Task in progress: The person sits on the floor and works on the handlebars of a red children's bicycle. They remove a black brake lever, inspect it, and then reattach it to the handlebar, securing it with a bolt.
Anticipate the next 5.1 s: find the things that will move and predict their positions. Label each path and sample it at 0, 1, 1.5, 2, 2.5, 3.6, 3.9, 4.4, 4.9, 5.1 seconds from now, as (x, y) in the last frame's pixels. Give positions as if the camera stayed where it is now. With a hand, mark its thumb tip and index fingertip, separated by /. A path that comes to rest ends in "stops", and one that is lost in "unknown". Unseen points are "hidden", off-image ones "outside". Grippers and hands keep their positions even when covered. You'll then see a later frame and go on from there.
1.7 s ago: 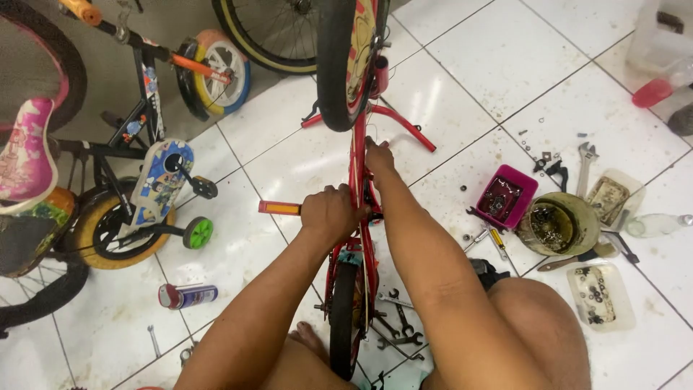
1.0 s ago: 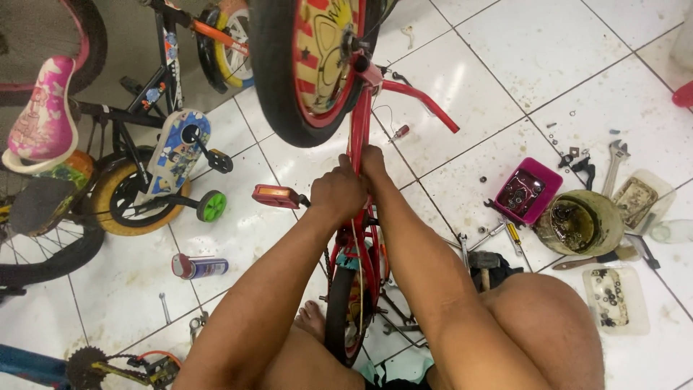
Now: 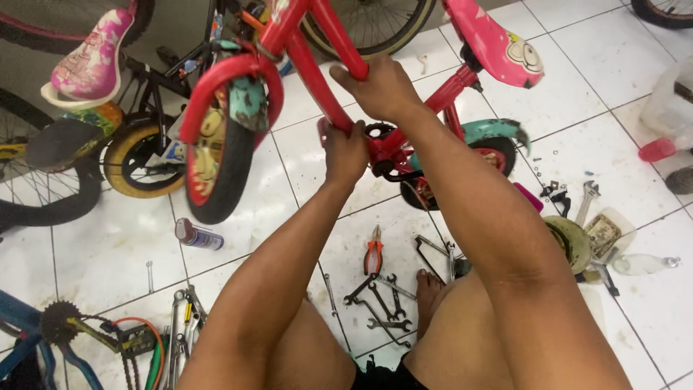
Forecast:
red children's bicycle: (374, 125) (354, 176) (348, 177) (343, 177) (351, 183) (377, 178) (350, 183) stops
left hand: (356, 123)/(353, 131) (366, 178)/(359, 188) (367, 228)/(346, 218) (261, 111)/(242, 82) (269, 99)/(270, 132) (363, 169)/(353, 156) (165, 72)/(192, 78) (192, 67)/(204, 56) (198, 64)/(202, 46) (196, 61)/(206, 61)
right hand: (332, 69)/(368, 89) (345, 174)/(348, 172) (351, 177)/(352, 172) (359, 186)/(351, 164) (389, 118)/(385, 126) (372, 152)/(392, 145) (381, 153)/(427, 173) (383, 151)/(417, 165) (382, 156)/(422, 173) (381, 154)/(421, 172)

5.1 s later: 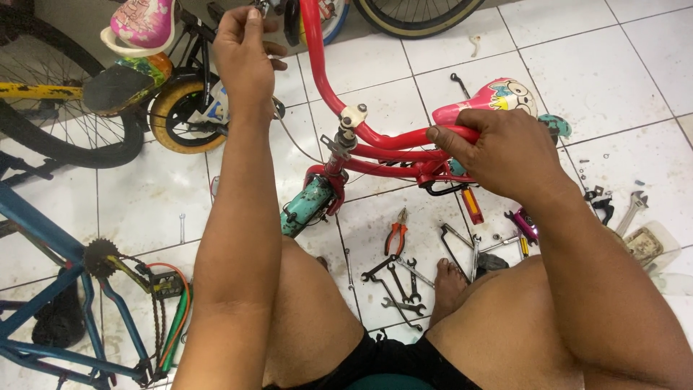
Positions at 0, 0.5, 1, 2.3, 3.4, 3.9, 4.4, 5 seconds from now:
red children's bicycle: (390, 160) (385, 155) (366, 140) (403, 163) (398, 165) (404, 166) stops
black brake lever with cable: (478, 58) (478, 58) (478, 58) (278, 31) (272, 30) (269, 31) (267, 29) (264, 28)
left hand: (254, 15)/(263, 16) (258, 21)/(261, 4) (244, 35)/(244, 14) (271, 70)/(277, 68) (284, 77)/(256, 46) (286, 64)/(249, 42) (282, 72)/(244, 44) (274, 68)/(252, 40)
right hand: (430, 131)/(468, 155) (394, 118)/(416, 103) outside (284, 18)/(294, 67) (282, 16)/(291, 60) (277, 24)/(287, 64) (278, 25)/(287, 68) (281, 28)/(286, 69)

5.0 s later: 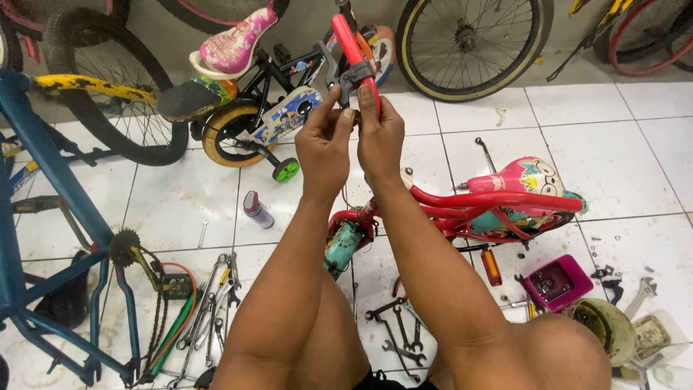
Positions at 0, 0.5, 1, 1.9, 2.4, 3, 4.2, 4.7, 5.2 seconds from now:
red children's bicycle: (444, 217) (438, 216) (440, 216) (440, 217) (440, 220) (438, 214) (429, 215) stops
black brake lever with cable: (346, 80) (345, 80) (345, 80) (345, 85) (345, 85) (334, 88) (324, 94) stops
left hand: (348, 113)/(336, 88) (354, 122)/(363, 126) (351, 116)/(363, 126) (353, 115)/(364, 136) (295, 65)/(331, 68) (320, 77)/(329, 87) (337, 81)/(333, 90) (335, 82)/(330, 94) (336, 86)/(334, 95)
right hand: (363, 84)/(356, 115) (365, 87)/(359, 116) (363, 89)/(358, 118) (365, 118)/(381, 107) (355, 131)/(359, 146) (358, 131)/(352, 149) (348, 137)/(351, 134) stops

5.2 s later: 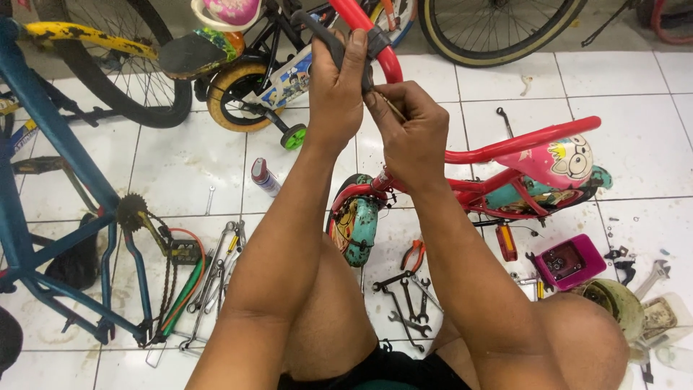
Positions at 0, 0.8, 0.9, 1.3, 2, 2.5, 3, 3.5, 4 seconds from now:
red children's bicycle: (457, 191) (470, 186) (468, 186) (469, 183) (471, 185) (464, 182) (457, 181) (467, 181) (447, 181)
right hand: (367, 98)/(370, 98) (382, 98)/(384, 97) (382, 99)/(383, 97) (377, 102)/(377, 100) (374, 100)/(378, 100) (376, 93)/(372, 88) (377, 90)/(376, 94) (379, 97)/(376, 97) (407, 132)/(422, 118)

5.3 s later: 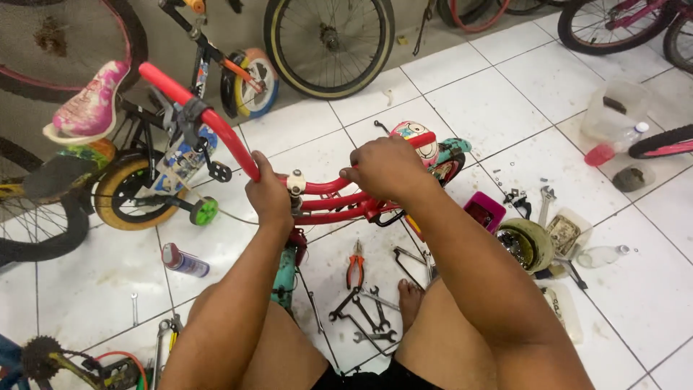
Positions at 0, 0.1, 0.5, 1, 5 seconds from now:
red children's bicycle: (338, 206) (331, 201) (321, 197) (328, 204) hidden
left hand: (256, 150)/(284, 178) (261, 138)/(288, 168) (285, 119)/(293, 151) (278, 139)/(275, 160) unknown
right hand: (346, 173)/(360, 170) (344, 173)/(353, 170) (347, 215)/(332, 207) (367, 211)/(384, 200) (473, 327)/(482, 319)

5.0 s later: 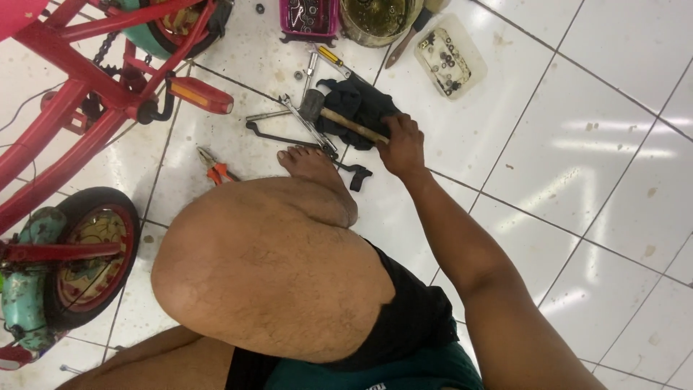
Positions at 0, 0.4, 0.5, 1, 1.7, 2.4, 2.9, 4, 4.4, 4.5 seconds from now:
red children's bicycle: hidden (51, 134) (31, 154) outside outside outside outside outside outside outside
black brake lever: (356, 174) (353, 166) (355, 150) outside outside outside outside hidden hidden hidden
right hand: (378, 145)/(384, 128) (347, 175)/(362, 161) (348, 160)/(361, 148) outside outside (21, 227)/outside unknown

